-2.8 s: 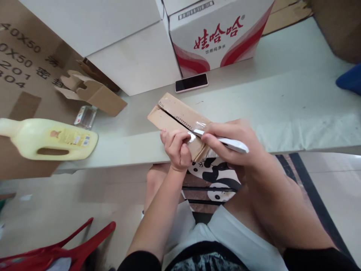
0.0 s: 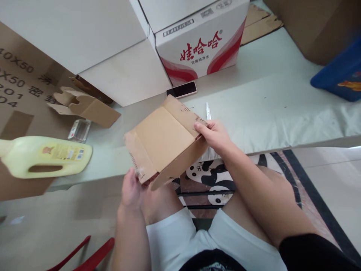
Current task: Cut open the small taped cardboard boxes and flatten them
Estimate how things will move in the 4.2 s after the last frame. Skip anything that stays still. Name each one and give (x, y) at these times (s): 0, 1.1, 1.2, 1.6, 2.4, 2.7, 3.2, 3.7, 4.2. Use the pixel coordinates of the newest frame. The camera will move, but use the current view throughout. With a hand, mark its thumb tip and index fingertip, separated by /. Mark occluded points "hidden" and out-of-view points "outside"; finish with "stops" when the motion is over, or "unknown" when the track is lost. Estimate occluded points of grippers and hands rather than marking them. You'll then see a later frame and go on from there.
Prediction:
small taped cardboard box: (166, 143) (161, 154) (162, 154) (148, 146) (201, 127) (332, 57) hidden hidden hidden
right hand: (192, 124)/(199, 136) (195, 125)/(204, 137) (193, 126)/(202, 136) (193, 124)/(197, 117) (243, 135)/(248, 139) (332, 101)/(332, 113) (227, 103)/(228, 98) (226, 110)/(225, 106) (109, 122)/(97, 105)

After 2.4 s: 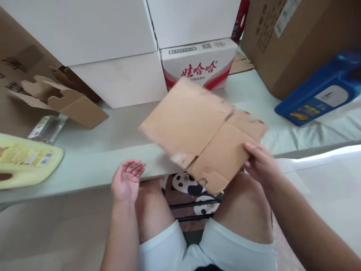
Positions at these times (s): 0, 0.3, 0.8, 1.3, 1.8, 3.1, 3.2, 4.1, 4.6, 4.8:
small taped cardboard box: (203, 135) (291, 96) hidden hidden hidden hidden hidden hidden hidden hidden
small brown cardboard box with notched flaps: (68, 104) (68, 104) (68, 104) (68, 104) (68, 104) (177, 154) (176, 154) (174, 147) (166, 144) (171, 143)
left hand: (123, 163)/(132, 161) (168, 159)/(170, 156) (167, 160)/(170, 155) (166, 162)/(171, 159) (168, 165)/(170, 161) (138, 163)/(142, 157) (141, 161)/(144, 154) unknown
right hand: (240, 143)/(242, 148) (293, 124)/(294, 132) (220, 118)/(219, 114) (218, 124)/(217, 120) (100, 123)/(88, 103) (224, 136)/(219, 129) (224, 136)/(219, 128) (223, 132)/(207, 125) (207, 134)/(205, 129) (204, 129)/(207, 116)

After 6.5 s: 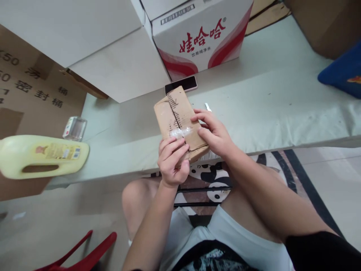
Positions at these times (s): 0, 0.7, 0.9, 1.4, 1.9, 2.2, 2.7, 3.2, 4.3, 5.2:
white utility knife: (208, 107) (210, 118) (222, 107) (258, 127) (224, 131) (222, 131) (218, 142) (213, 145) (223, 152) (221, 151)
left hand: (186, 159)/(190, 147) (186, 155)/(191, 146) (188, 154)/(193, 145) (192, 153)/(194, 145) (192, 155)/(194, 146) (193, 154)/(194, 146) (193, 155)/(194, 146) (193, 154)/(195, 146) (181, 156)/(185, 137) (180, 157)/(188, 139)
right hand: (199, 130)/(191, 123) (215, 124)/(215, 110) (220, 115)/(213, 101) (243, 106)/(216, 109) (197, 124)/(199, 126) (195, 128)/(196, 127) (197, 129)/(200, 138) (193, 133)/(196, 138) (199, 134)/(197, 141) (198, 136)/(200, 144)

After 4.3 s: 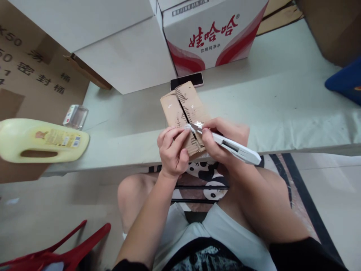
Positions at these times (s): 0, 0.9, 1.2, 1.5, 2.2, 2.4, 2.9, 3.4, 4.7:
small brown cardboard box with notched flaps: (185, 117) (186, 118) (185, 119) (185, 118) (185, 119) (184, 119) (189, 118) (175, 118) (168, 117)
white utility knife: (230, 146) (227, 146) (225, 145) (220, 144) (235, 139) (245, 145) (239, 130) (237, 129) (213, 125)
left hand: (185, 150)/(189, 132) (183, 151)/(192, 134) (183, 150)/(192, 134) (183, 150)/(192, 134) (183, 150)/(191, 133) (182, 150)/(187, 133) (187, 143)/(178, 123) (143, 132)/(133, 116) (129, 140)/(140, 133)
right hand: (206, 129)/(203, 135) (204, 131)/(205, 139) (202, 132)/(204, 140) (200, 131)/(200, 138) (207, 130)/(207, 139) (215, 128)/(215, 140) (213, 116)/(213, 112) (215, 114)/(211, 114) (189, 144)/(184, 117)

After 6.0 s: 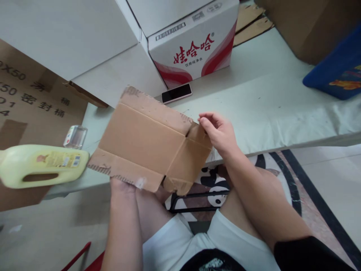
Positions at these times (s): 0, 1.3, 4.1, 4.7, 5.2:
small brown cardboard box with notched flaps: (152, 143) (326, 22) hidden hidden hidden
small cardboard box with torn seam: hidden hidden (139, 134) (149, 138) (149, 139)
left hand: (108, 154)/(125, 148) (145, 133)/(157, 135) (94, 136)/(102, 131) (135, 128)/(140, 120) (133, 131)/(135, 119)
right hand: (199, 121)/(199, 119) (312, 94)/(309, 103) (162, 139)/(184, 101) (165, 147)/(158, 141) (164, 149)/(164, 144)

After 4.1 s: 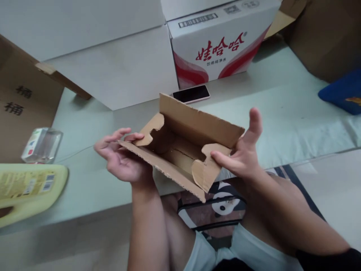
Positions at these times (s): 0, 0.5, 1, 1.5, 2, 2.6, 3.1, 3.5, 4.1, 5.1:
small cardboard box with torn seam: (180, 147) (190, 152) (188, 152) (178, 159) (173, 117) (200, 122) (177, 147) (180, 145) stops
white utility knife: (233, 137) (233, 137) (233, 137) (233, 137) (233, 137) (235, 145) (236, 150) (254, 130) (283, 160) (306, 156)
left hand: (107, 150)/(117, 141) (162, 136)/(168, 125) (158, 140)/(161, 124) (143, 140)/(150, 132) unknown
right hand: (210, 153)/(243, 105) (229, 167)/(211, 157) (223, 168)/(214, 159) (236, 143)/(217, 135) (208, 168)/(198, 143) (221, 147)/(213, 135) (227, 134)/(226, 130) (253, 134)/(248, 117) (218, 159)/(227, 163) (293, 137)/(252, 147)

